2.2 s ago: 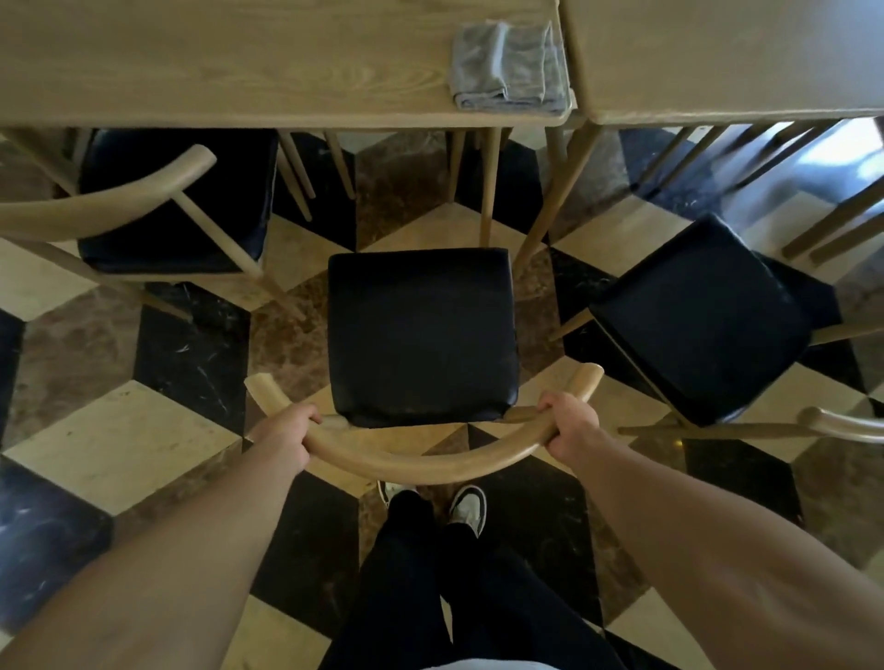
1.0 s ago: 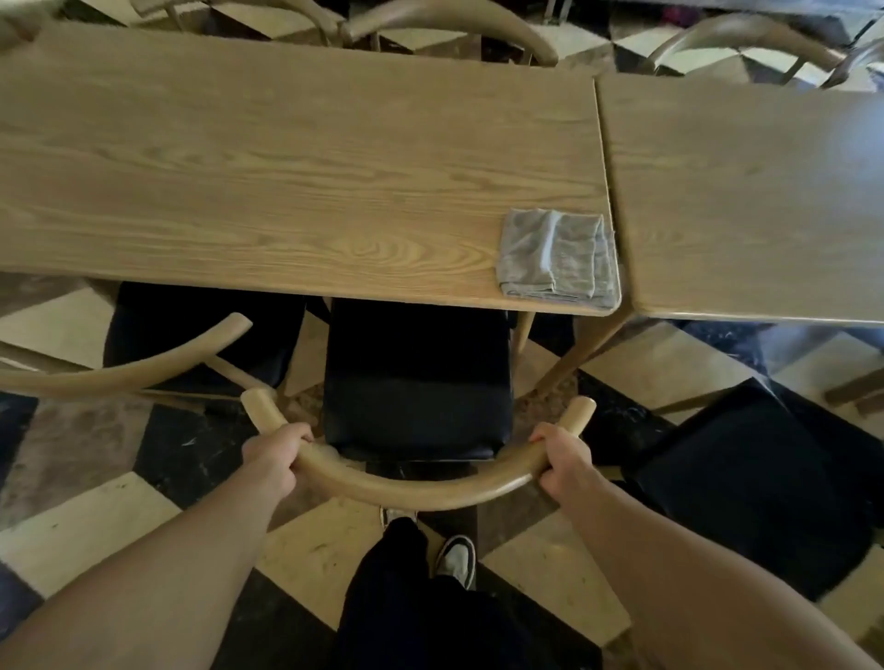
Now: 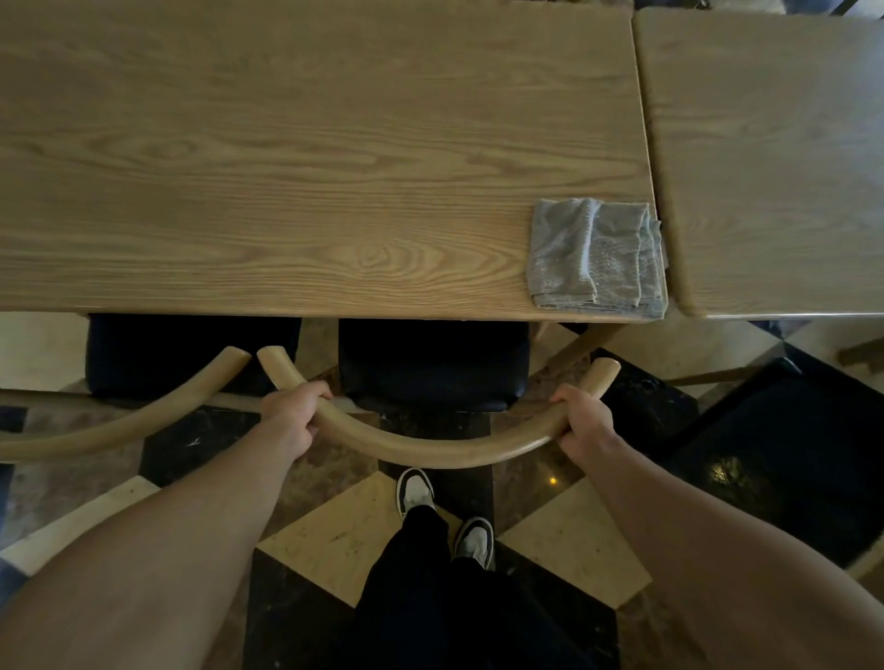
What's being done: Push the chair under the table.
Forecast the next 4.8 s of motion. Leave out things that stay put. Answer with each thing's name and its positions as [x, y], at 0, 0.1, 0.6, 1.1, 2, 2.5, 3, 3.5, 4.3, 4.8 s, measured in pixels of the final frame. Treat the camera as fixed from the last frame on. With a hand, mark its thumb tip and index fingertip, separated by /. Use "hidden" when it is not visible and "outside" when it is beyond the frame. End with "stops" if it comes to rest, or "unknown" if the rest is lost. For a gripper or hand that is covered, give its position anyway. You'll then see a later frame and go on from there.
wooden chair with black seat: [434, 380] [434, 379] [436, 380] [440, 382] [453, 348] stops
wooden chair with black seat: [787, 456] [787, 456] [787, 456] [787, 456] [787, 456] [787, 456] [787, 456] [787, 456] [787, 456] [769, 501]
left hand: [329, 393]/[306, 393] [330, 393]/[305, 392] [334, 393]/[311, 394] [332, 381]/[314, 399] [391, 442]/[343, 422] [612, 643]/[594, 590] outside outside outside outside
right hand: [546, 400]/[553, 395] [544, 400]/[553, 396] [549, 403]/[563, 400] [560, 372]/[577, 403] [601, 453]/[625, 413] outside/[708, 605] outside outside outside outside

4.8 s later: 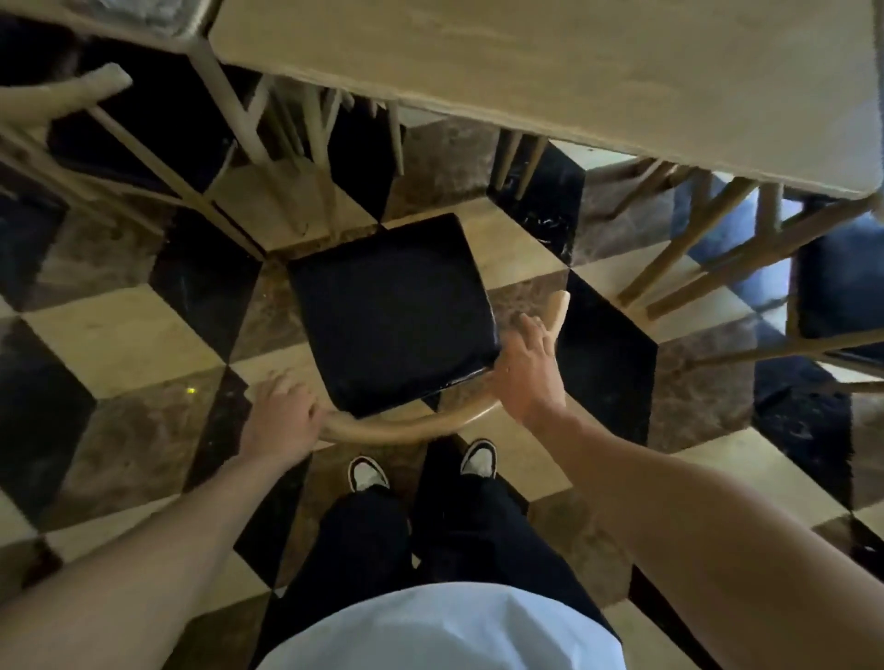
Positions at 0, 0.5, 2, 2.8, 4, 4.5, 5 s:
wooden chair with black seat: [403, 338] [405, 337] [417, 244] [404, 226] [406, 189] [393, 176] [393, 176]
left hand: [318, 405]/[309, 398] [313, 400]/[305, 419] [313, 187]/[295, 197] [302, 140]/[290, 156] [307, 147]/[299, 150] [112, 123]/[117, 136] outside
right hand: [499, 367]/[496, 339] [512, 360]/[554, 316] [497, 219]/[501, 224] [465, 180]/[473, 181] [449, 171]/[474, 176] [216, 129]/[252, 124] outside

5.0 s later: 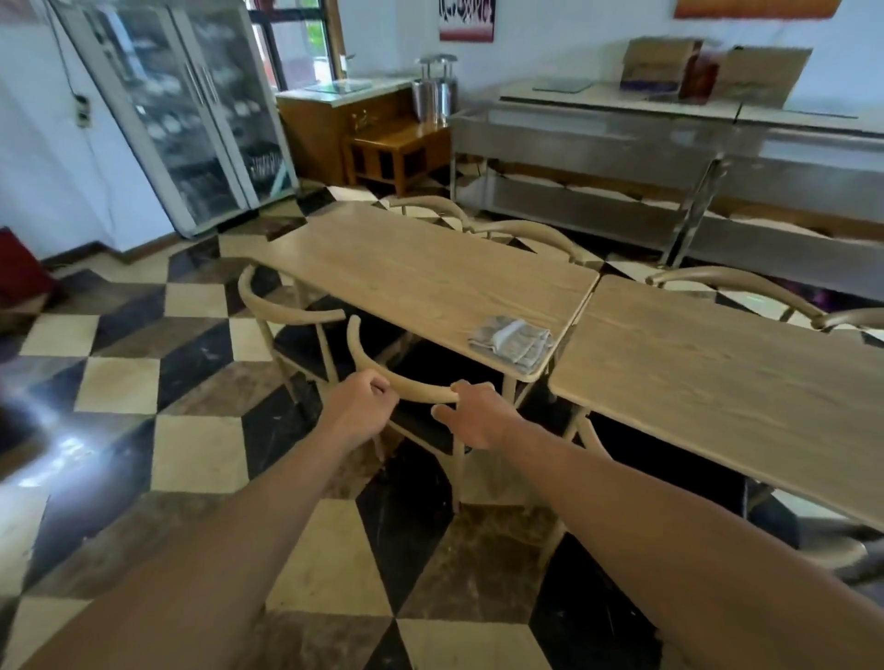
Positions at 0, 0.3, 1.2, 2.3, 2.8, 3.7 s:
wooden chair with black seat: [421, 394] [421, 394] [421, 394] [413, 384] [411, 377] [396, 347]
left hand: [396, 383]/[391, 388] [378, 349]/[373, 354] [348, 356]/[347, 353] [368, 375]/[368, 368] [368, 378]/[370, 371] [381, 354]/[387, 338]
right hand: [434, 406]/[452, 394] [431, 369]/[452, 358] [408, 380]/[430, 389] [445, 387]/[452, 395] [447, 387]/[454, 394] [435, 373]/[466, 385]

